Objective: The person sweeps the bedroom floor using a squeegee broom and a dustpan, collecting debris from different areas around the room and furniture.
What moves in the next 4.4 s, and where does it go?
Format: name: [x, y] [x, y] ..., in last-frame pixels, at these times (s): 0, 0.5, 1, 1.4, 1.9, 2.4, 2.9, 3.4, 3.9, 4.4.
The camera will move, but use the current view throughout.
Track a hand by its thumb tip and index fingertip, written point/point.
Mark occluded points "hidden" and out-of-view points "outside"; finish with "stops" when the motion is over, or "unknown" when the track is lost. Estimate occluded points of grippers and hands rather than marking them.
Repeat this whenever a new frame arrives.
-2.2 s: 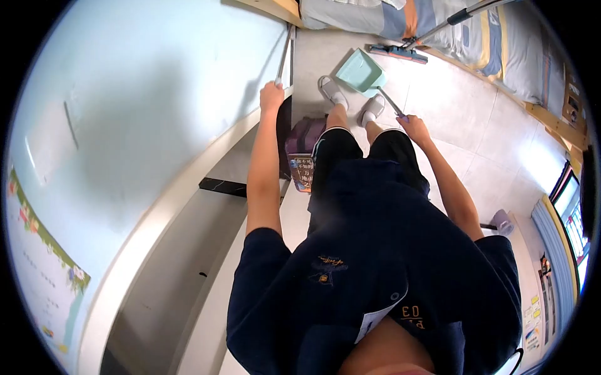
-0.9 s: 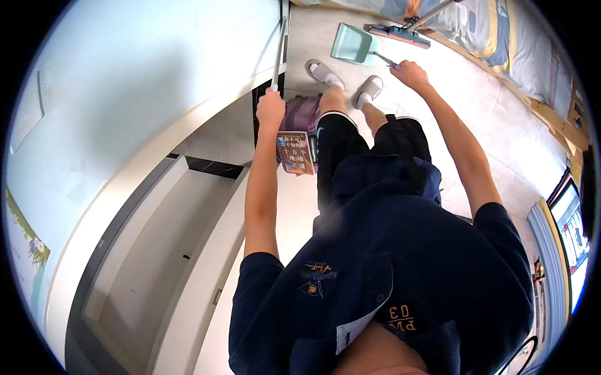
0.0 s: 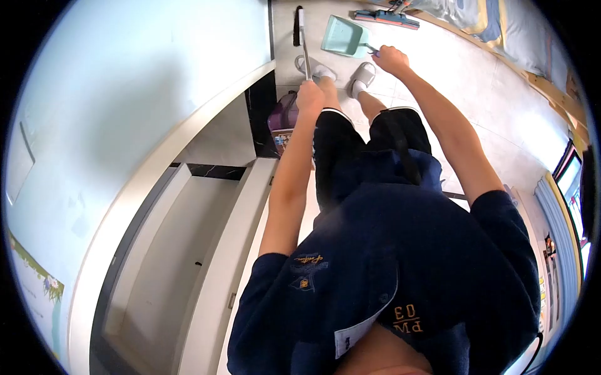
squeegee broom with grey handle: [304, 49] [317, 61] [336, 66] [368, 72] [379, 81] [379, 77] [361, 101] [354, 167] [355, 167] [354, 142]
mint green long-handled dustpan: [347, 38] [350, 38] [351, 41] [347, 42] [355, 57] [356, 58] [339, 78] [350, 143] [332, 162] [324, 140]
left hand: [316, 88]/[313, 89] [310, 116]/[304, 115] [339, 119]/[332, 109] [383, 145]/[382, 134] [401, 145]/[398, 143] [418, 145]/[412, 151] [393, 161]/[395, 164] [378, 213]/[378, 209] [351, 232]/[356, 221] [320, 210]/[325, 208]
right hand: [375, 56]/[383, 55] [375, 56]/[381, 55] [377, 60]/[381, 50] [376, 87]/[368, 66] [387, 86]/[378, 73] [398, 87]/[388, 78] [391, 99]/[377, 93] [379, 164]/[371, 152] [369, 176]/[362, 167] [371, 152]/[366, 143]

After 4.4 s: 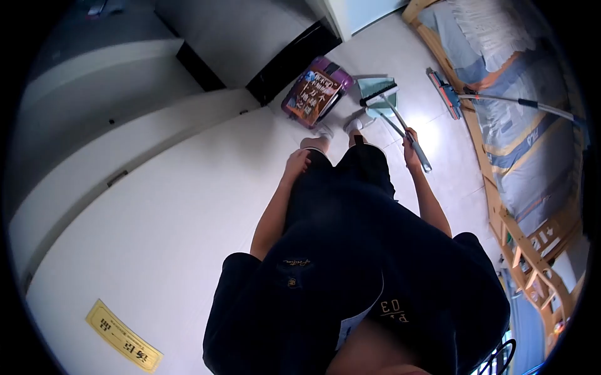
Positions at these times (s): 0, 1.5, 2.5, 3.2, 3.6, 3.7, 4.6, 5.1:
squeegee broom with grey handle: [399, 120] [370, 199] [341, 175] [356, 202] [366, 187] [374, 185] [368, 192] [373, 192]
mint green long-handled dustpan: [378, 97] [354, 183] [333, 146] [342, 158] [360, 124] [370, 115] [376, 148] [385, 138]
small purple suitcase: [317, 91] [317, 91] [317, 91] [317, 91] [321, 83] [323, 78] [326, 55] [324, 38]
brown book with Chinese title: [313, 97] [313, 97] [313, 97] [313, 97] [308, 97] [313, 91] [318, 62] [318, 44]
left hand: [306, 152]/[309, 155] [253, 172]/[255, 169] [63, 290]/[56, 292] [141, 315]/[127, 316] [300, 156]/[310, 141] [303, 140]/[316, 116] [333, 95]/[322, 54] [345, 71]/[327, 26]
right hand: [405, 137]/[407, 129] [370, 213]/[375, 204] [338, 190]/[345, 183] [352, 221]/[359, 214] [364, 212]/[372, 204] [365, 223]/[373, 216] [355, 227]/[361, 223] [359, 225]/[365, 219]

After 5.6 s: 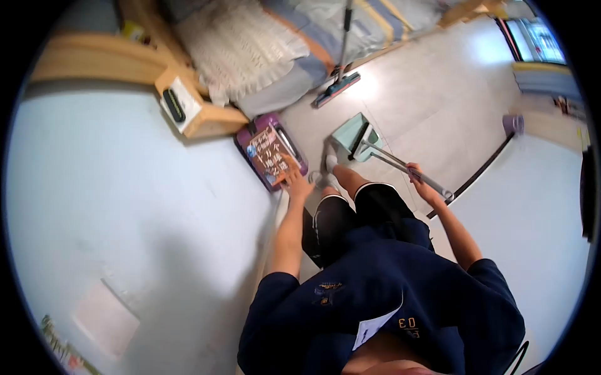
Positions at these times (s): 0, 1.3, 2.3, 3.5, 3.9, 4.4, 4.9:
squeegee broom with grey handle: [394, 160] [522, 123] hidden hidden hidden hidden hidden
mint green long-handled dustpan: [357, 138] [511, 117] hidden hidden hidden hidden hidden
left hand: [314, 182]/[293, 168] [527, 130]/[527, 132] unknown
right hand: [410, 175]/[408, 167] [517, 134]/[518, 128] [545, 53]/[543, 53] unknown

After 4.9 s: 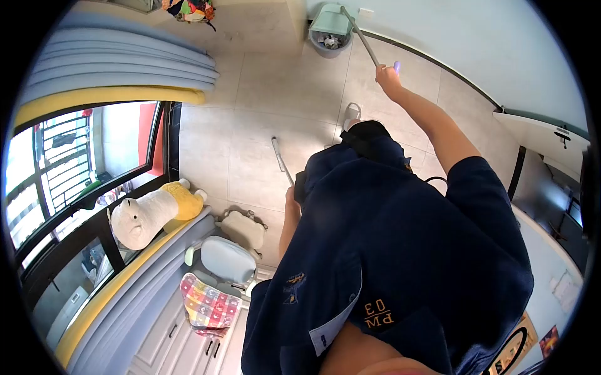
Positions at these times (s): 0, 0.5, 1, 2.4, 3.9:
squeegee broom with grey handle: [285, 170] [261, 171] [205, 120] [122, 155] [136, 143]
mint green long-handled dustpan: [332, 22] [335, 30] [323, 52] [249, 76] [258, 74]
blue curtain with yellow trim: [117, 66] [117, 66] [117, 66] [117, 66] [85, 53]
left hand: [297, 189]/[298, 194] [278, 190]/[279, 195] [215, 137]/[218, 141] [123, 175]/[124, 170] [140, 158]/[145, 158]
right hand: [387, 77]/[384, 69] [365, 80]/[366, 76] [335, 78]/[344, 87] [213, 69]/[216, 74] [57, 111]/[58, 99]

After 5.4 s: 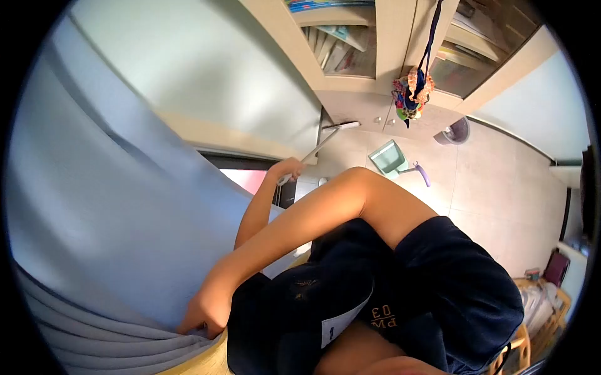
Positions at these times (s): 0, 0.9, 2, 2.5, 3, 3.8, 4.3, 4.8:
squeegee broom with grey handle: [317, 148] [298, 130] [315, 101] [312, 105] [319, 126] [378, 182] [381, 190] [395, 194]
mint green long-handled dustpan: [390, 160] [390, 160] [390, 160] [390, 160] [390, 160] [392, 182] stops
blue curtain with yellow trim: [113, 234] [144, 141] [215, 121] stops
left hand: [305, 166]/[302, 172] [302, 138]/[301, 142] [315, 102]/[315, 101] [312, 105]/[307, 109] [315, 142]/[311, 143] [373, 200]/[370, 202] [364, 201]/[358, 204] [389, 203]/[384, 207]
right hand: [215, 339]/[188, 337] [141, 167]/[144, 175] [322, 151]/[327, 137] [382, 183]/[385, 178] [421, 177]/[433, 170] [421, 210]/[422, 208] [416, 207]/[418, 206] [408, 215]/[410, 208]

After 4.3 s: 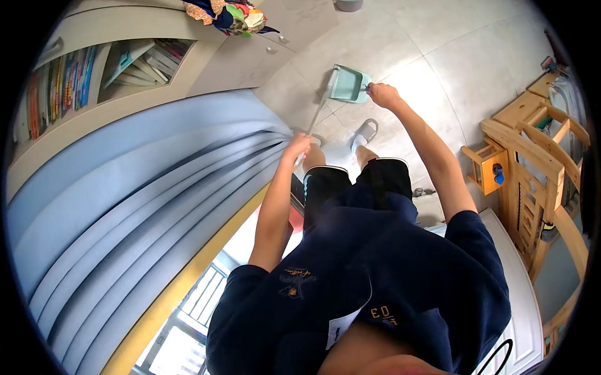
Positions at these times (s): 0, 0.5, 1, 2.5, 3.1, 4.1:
squeegee broom with grey handle: [318, 112] [332, 104] [377, 103] [389, 119] [397, 111] [409, 107]
mint green long-handled dustpan: [350, 85] [354, 89] [353, 95] [380, 107] [394, 92] [388, 90]
beige lower cabinet door: [235, 64] [235, 64] [235, 64] [237, 67] [246, 65] [254, 54]
left hand: [313, 137]/[311, 144] [335, 117]/[333, 125] [370, 131]/[369, 138] [278, 58]/[275, 55] [287, 72]/[281, 68] [288, 60]/[277, 58]
right hand: [368, 93]/[372, 89] [369, 107]/[367, 98] [373, 123]/[371, 105] [393, 129]/[395, 127] [399, 122]/[401, 120] [407, 110]/[408, 111]

